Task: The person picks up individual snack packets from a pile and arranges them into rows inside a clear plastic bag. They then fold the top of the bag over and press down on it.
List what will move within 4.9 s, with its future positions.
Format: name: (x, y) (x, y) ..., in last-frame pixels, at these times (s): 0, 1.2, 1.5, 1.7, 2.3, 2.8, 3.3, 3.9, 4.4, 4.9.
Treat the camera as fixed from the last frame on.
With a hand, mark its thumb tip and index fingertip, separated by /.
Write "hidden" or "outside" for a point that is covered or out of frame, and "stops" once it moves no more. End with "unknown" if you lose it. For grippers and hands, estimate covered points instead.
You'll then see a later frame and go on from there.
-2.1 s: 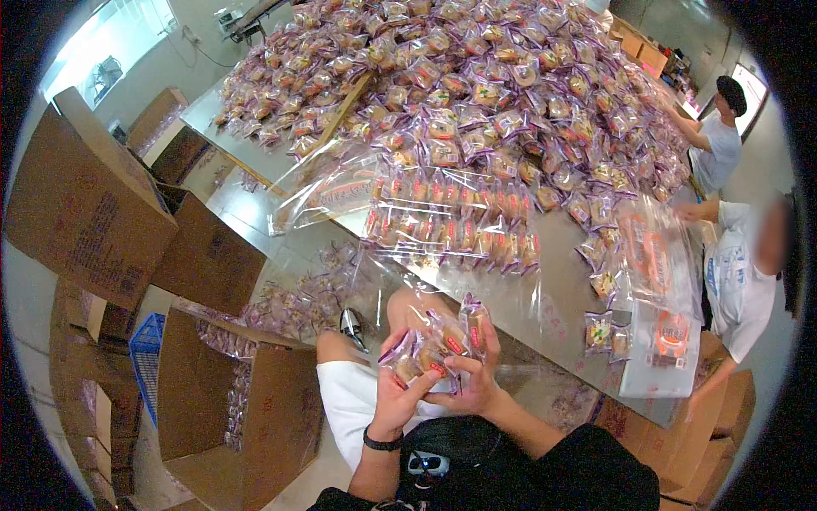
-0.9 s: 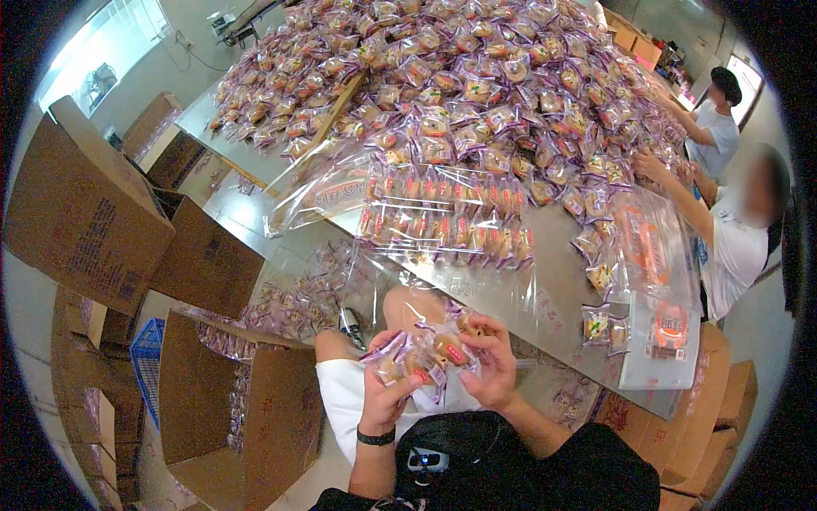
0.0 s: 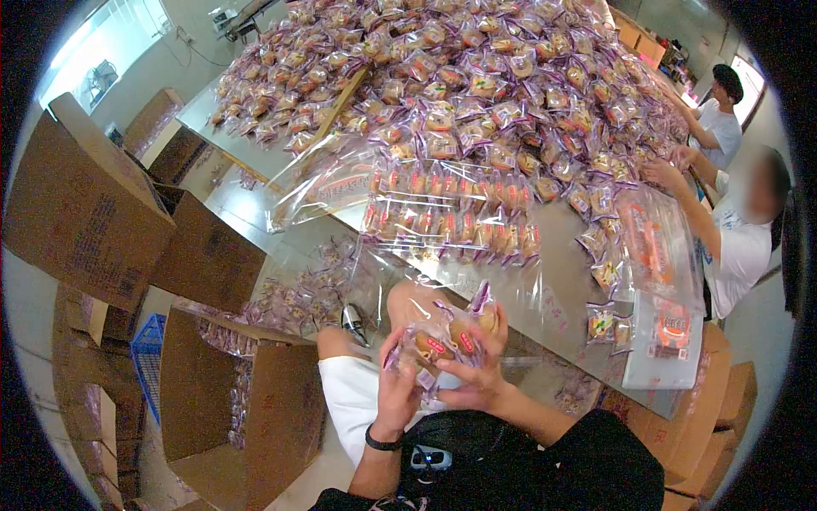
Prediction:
clear plastic bag with rows of snacks: (452, 226) (452, 226) (460, 222) (457, 224) (460, 231) (451, 231) (447, 231) (451, 229) (454, 229) (478, 217)
bunch of purple snack packets: (444, 340) (459, 360) (464, 350) (448, 362) (460, 291) (451, 277) (435, 277) (433, 287) (431, 280) (472, 259)
left hand: (408, 366)/(401, 327) (390, 278)/(392, 238) (402, 283)/(401, 239) (387, 294)/(407, 259) (400, 268)/(400, 259) (426, 317)/(390, 279) (409, 316)/(391, 286) (397, 317)/(399, 289) (407, 307)/(397, 287) (460, 272)/(448, 256)
right hand: (427, 389)/(438, 364) (467, 387)/(467, 352) (462, 373)/(467, 343) (446, 384)/(442, 358) (441, 318)/(453, 296) (418, 298)/(432, 279) (448, 311)/(437, 289) (465, 320)/(464, 302) (474, 303)/(469, 273) (510, 276)/(505, 241)

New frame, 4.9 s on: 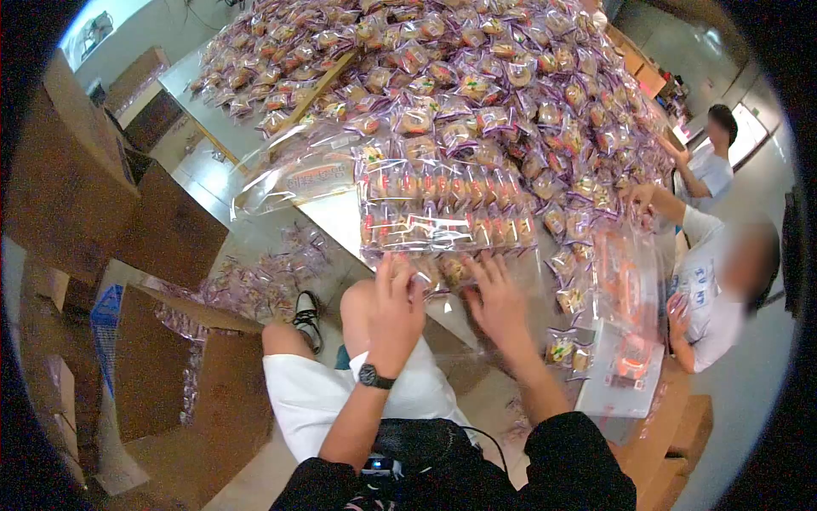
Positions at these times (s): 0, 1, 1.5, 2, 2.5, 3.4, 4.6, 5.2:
clear plastic bag with rows of snacks: (447, 227) (438, 234) (444, 228) (466, 240) (463, 247) (454, 244) (455, 241) (476, 244)
bunch of purple snack packets: (434, 272) (403, 283) (416, 272) (455, 296) (437, 302) (427, 294) (421, 294) (462, 303)
left hand: (420, 285)/(409, 267) (382, 306)/(374, 304) (413, 294)/(378, 256) (448, 315)/(420, 290) (418, 341)/(413, 329) (407, 316)/(388, 294) (400, 322)/(371, 292) (451, 327)/(426, 289)
right hand: (472, 293)/(471, 256) (413, 308)/(415, 278) (446, 289)/(437, 263) (470, 309)/(479, 283) (429, 331)/(426, 301) (440, 315)/(425, 289) (431, 325)/(449, 282) (476, 322)/(479, 292)

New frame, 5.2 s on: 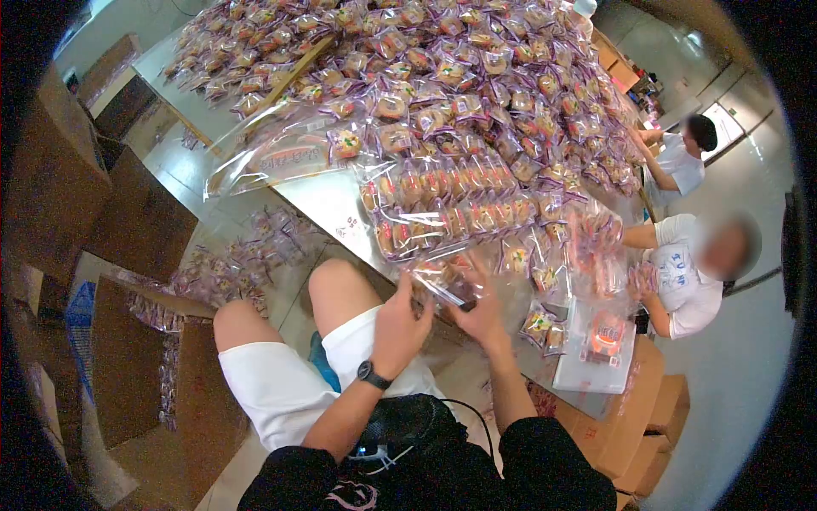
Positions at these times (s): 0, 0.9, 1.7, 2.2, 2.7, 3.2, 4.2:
bunch of purple snack packets: (440, 280) (423, 275) (416, 277) (413, 277) (414, 277) stops
left hand: (432, 303)/(405, 265) (409, 316)/(393, 287) (402, 312)/(390, 283) (403, 314)/(388, 285) (406, 314)/(390, 282) (412, 321)/(390, 284) (408, 318)/(385, 288)
right hand: (454, 299)/(457, 268) (427, 294)/(440, 268) (430, 304)/(432, 282) (431, 295)/(442, 271) (427, 298)/(424, 269) (436, 300)/(459, 265) (480, 273)/(501, 260)

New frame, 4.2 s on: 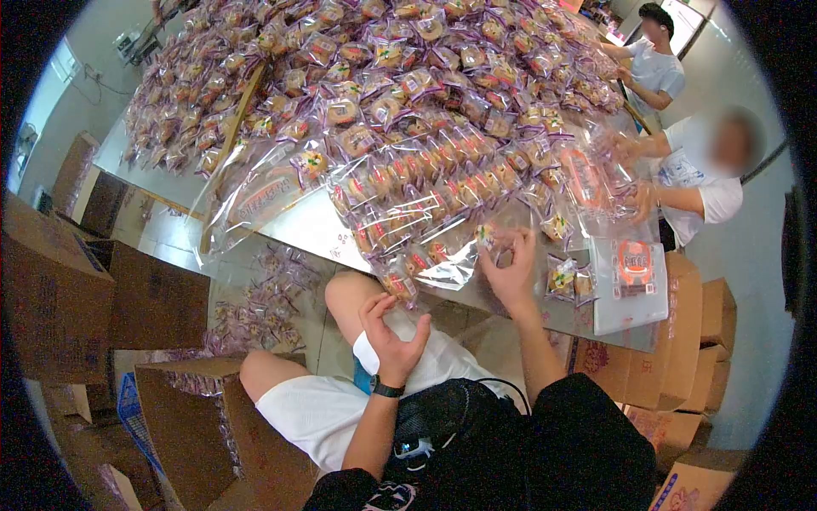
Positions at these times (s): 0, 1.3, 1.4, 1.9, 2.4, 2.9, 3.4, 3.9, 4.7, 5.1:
bunch of purple snack packets: hidden hidden hidden hidden hidden (525, 150) (537, 132) (586, 204) (478, 259) (507, 270)
left hand: (424, 316)/(391, 296) (426, 317)/(400, 302) (423, 318)/(394, 302) (409, 317)/(375, 303) (285, 361)/(262, 349) (282, 358)/(264, 349) (286, 352)/(269, 344) (326, 361)/(316, 351) (471, 308)/(468, 292) (455, 275)/(466, 267)
right hand: (484, 248)/(501, 227) (462, 272)/(477, 251) (469, 274)/(482, 252) (492, 295)/(485, 289) (547, 241)/(553, 225) (510, 164)/(537, 133) (533, 156)/(537, 117) (569, 226)/(609, 183) (480, 282)/(506, 242) (499, 302)/(530, 253)

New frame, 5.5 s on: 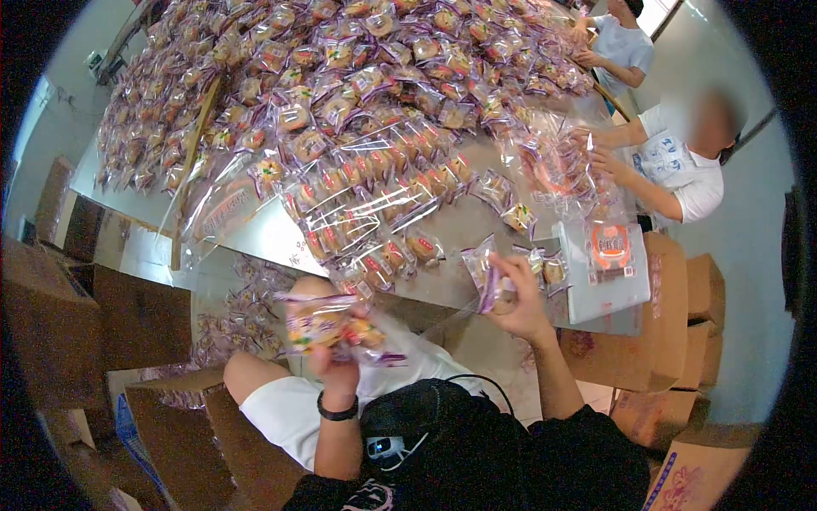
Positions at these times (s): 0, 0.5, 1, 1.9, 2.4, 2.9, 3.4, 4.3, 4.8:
bunch of purple snack packets: (490, 275) (472, 243) (477, 233) (488, 254) (473, 257) (456, 240) (467, 242) (456, 223) (454, 232)
purple-edged snack packet: (314, 324) (262, 348) (265, 346) (264, 344) (264, 345) (267, 346) (265, 344) stops
purple-edged snack packet: (366, 340) (302, 348) stops
left hand: (312, 346)/(337, 305) (260, 357)/(275, 333) (260, 355)/(276, 332) (260, 354)/(275, 332) (260, 353)/(274, 332) (257, 355)/(275, 332) (259, 354)/(274, 333) stops
right hand: (487, 304)/(493, 258) (462, 275)/(474, 233) (471, 238)/(491, 219) (469, 275)/(501, 251) (458, 269)/(483, 243) (438, 267)/(463, 240) (462, 260)/(463, 233) (456, 239)/(468, 203) (456, 253)/(471, 216)

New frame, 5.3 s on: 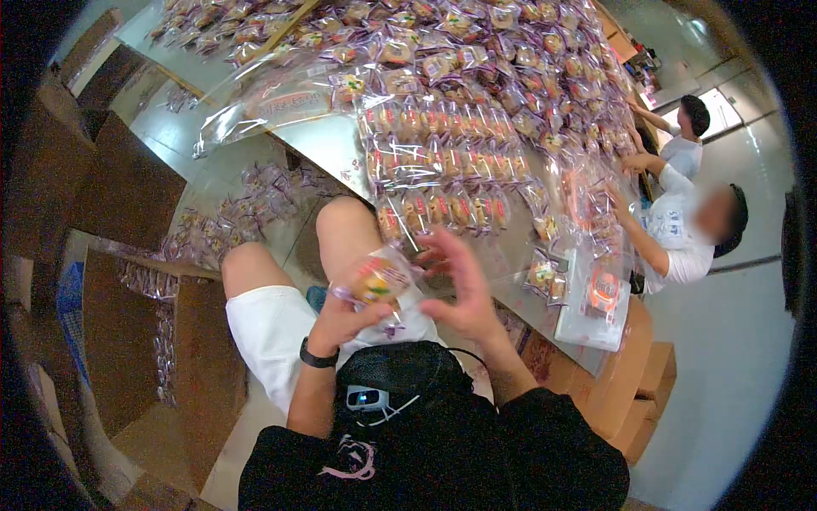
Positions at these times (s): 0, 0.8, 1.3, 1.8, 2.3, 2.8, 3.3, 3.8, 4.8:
purple-edged snack packet: (375, 281) (526, 231) (522, 205) stops
purple-edged snack packet: (380, 309) (326, 274) (324, 272) (331, 267) (481, 270) (501, 252) (499, 248) (495, 259) (490, 250)
left hand: (388, 309)/(381, 265) (300, 255)/(315, 231) (300, 255)/(314, 232) (305, 265)/(316, 226) (407, 283)/(407, 261) (465, 290)/(474, 250) (464, 232)/(477, 207) (454, 230)/(463, 209) (457, 231)/(465, 208)
right hand: (418, 291)/(435, 243) (512, 239)/(534, 238) (514, 224)/(528, 218) (513, 251)/(531, 230) (463, 286)/(482, 251) (485, 263)/(507, 245) (481, 261)/(508, 244) (484, 273)/(498, 246) (481, 257)/(497, 231)

